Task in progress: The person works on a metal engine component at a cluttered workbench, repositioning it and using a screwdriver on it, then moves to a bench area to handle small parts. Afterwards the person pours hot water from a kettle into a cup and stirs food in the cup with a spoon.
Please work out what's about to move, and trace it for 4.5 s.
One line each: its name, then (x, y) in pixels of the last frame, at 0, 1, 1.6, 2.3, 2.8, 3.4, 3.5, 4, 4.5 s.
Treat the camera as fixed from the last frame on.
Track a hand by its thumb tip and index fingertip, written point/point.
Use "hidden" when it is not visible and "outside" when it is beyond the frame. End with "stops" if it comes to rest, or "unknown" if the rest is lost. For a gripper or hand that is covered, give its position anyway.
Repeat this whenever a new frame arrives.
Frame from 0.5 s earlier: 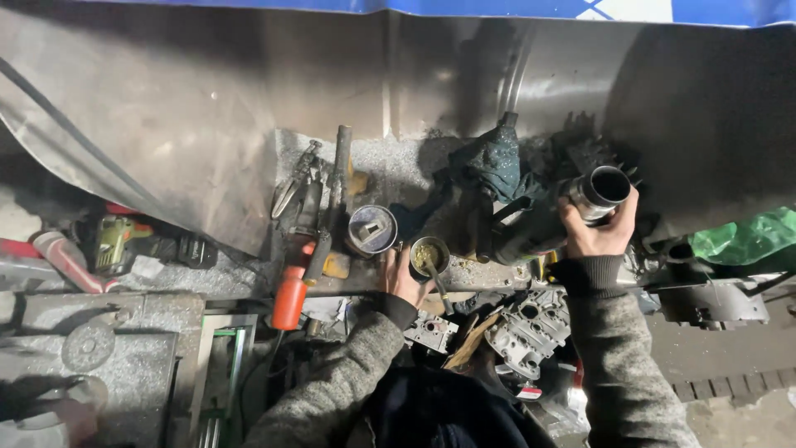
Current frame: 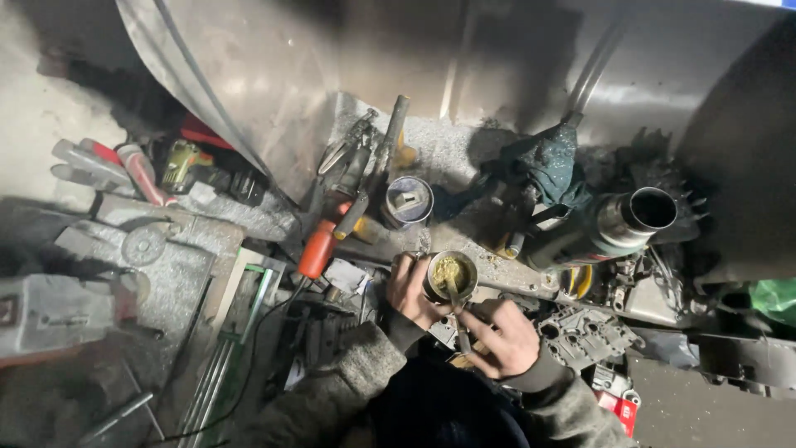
metal mate cup with herbs: (450, 276) (425, 325) (360, 298) (405, 267) (417, 250) (406, 231) (402, 228) (422, 244) (462, 283)
blue sugar can with spout: (407, 202) (407, 202) (411, 194) (461, 203) (473, 192) (462, 181) (449, 191) (457, 210) (457, 210)
metal mate straw: (458, 316) (429, 382) (384, 339) (425, 302) (434, 286) (424, 273) (419, 267) (433, 287) (468, 329)
left hand: (457, 301)/(437, 257) (444, 339)/(406, 303) (385, 317)/(338, 284) (428, 282)/(388, 245) (438, 273)/(399, 229) (424, 252)/(390, 211) (421, 250)/(384, 208) (439, 267)/(407, 224) (480, 313)/(450, 261)
right hand: (467, 345)/(461, 310) (433, 389)/(423, 377) (396, 222)/(430, 174) (454, 241)/(423, 242) (459, 231)/(428, 220) (450, 217)/(442, 170) (445, 228)/(460, 169) (456, 254)/(500, 212) (546, 225)/(553, 211)

